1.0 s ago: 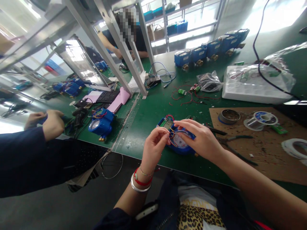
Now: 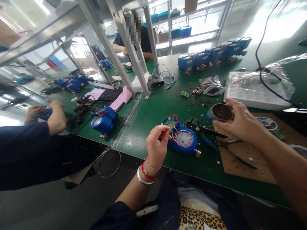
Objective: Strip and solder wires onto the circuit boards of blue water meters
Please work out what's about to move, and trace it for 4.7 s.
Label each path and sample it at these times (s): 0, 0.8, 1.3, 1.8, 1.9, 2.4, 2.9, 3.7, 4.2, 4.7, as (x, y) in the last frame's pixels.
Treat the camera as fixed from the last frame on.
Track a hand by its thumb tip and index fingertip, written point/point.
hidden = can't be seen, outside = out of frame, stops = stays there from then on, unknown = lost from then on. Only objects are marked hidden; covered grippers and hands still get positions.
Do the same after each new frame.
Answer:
blue water meter with loose wires: (181, 137) (181, 137) (181, 137) (181, 137) (181, 137) (183, 134) (181, 128) (184, 128) stops
round flux tin: (221, 114) (181, 130) (202, 114) (224, 113) stops
left hand: (170, 131)/(171, 131) (173, 129)/(175, 128) (170, 129)/(171, 131) (169, 134)/(171, 134) (170, 134)/(172, 135) (174, 135)/(176, 135) (178, 131)/(180, 133) (181, 132)/(179, 129) (184, 130)/(181, 129) (185, 130)/(182, 127)
right hand: (213, 122)/(225, 99) (186, 137)/(174, 122) (199, 123)/(204, 103) (218, 115)/(230, 103) (217, 116)/(232, 102) (194, 141)/(194, 125) (195, 127)/(188, 117) outside outside unknown

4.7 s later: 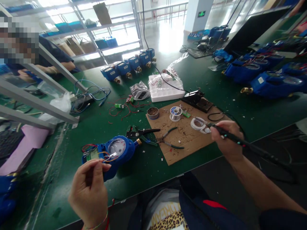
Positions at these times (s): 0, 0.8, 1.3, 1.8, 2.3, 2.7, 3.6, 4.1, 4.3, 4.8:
black soldering iron: (217, 107) (216, 147) (184, 155) (120, 172) (83, 191) (91, 186) (110, 178) (111, 177) (113, 176) (114, 175)
left hand: (102, 162)/(100, 160) (103, 161)/(101, 159) (93, 168)/(99, 167) (95, 166)/(99, 176) (96, 166)/(98, 174) (97, 165)/(98, 172) (98, 163)/(100, 170) stops

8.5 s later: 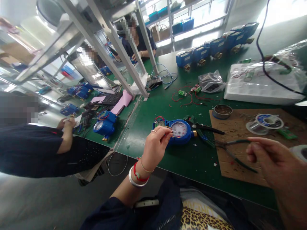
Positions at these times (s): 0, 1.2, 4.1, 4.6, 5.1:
blue water meter with loose wires: (175, 131) (156, 138) (122, 125) stops
blue water meter with LCD board: hidden hidden hidden (174, 140) (159, 140)
left hand: (171, 134)/(173, 134) (151, 145)/(152, 137) (156, 151)/(156, 143) (140, 152)/(140, 144) (151, 123)/(157, 119)
right hand: (251, 146)/(248, 140) (163, 148)/(169, 147) unknown

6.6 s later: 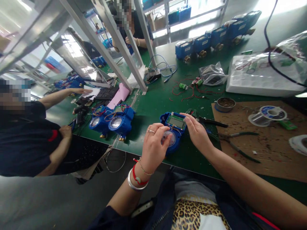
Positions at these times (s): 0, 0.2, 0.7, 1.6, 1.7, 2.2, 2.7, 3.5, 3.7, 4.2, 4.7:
left hand: (170, 134)/(170, 129) (177, 133)/(177, 127) (173, 132)/(176, 130) (173, 134)/(178, 132) (176, 136)/(177, 132) (175, 137)/(173, 136) (172, 140)/(172, 139) (173, 137)/(174, 136) stops
right hand: (187, 118)/(180, 114) (187, 118)/(180, 114) (188, 118)/(181, 114) (188, 124)/(183, 117) (188, 125)/(183, 117) (185, 129)/(180, 119) (183, 133)/(180, 121) (185, 128)/(181, 119) (186, 127)/(182, 118) stops

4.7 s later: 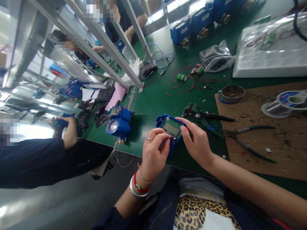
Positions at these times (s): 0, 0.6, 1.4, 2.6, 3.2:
left hand: (168, 140)/(171, 138) (155, 140)/(158, 136) (154, 138)/(154, 129) (155, 138)/(155, 129) (153, 137)/(152, 129)

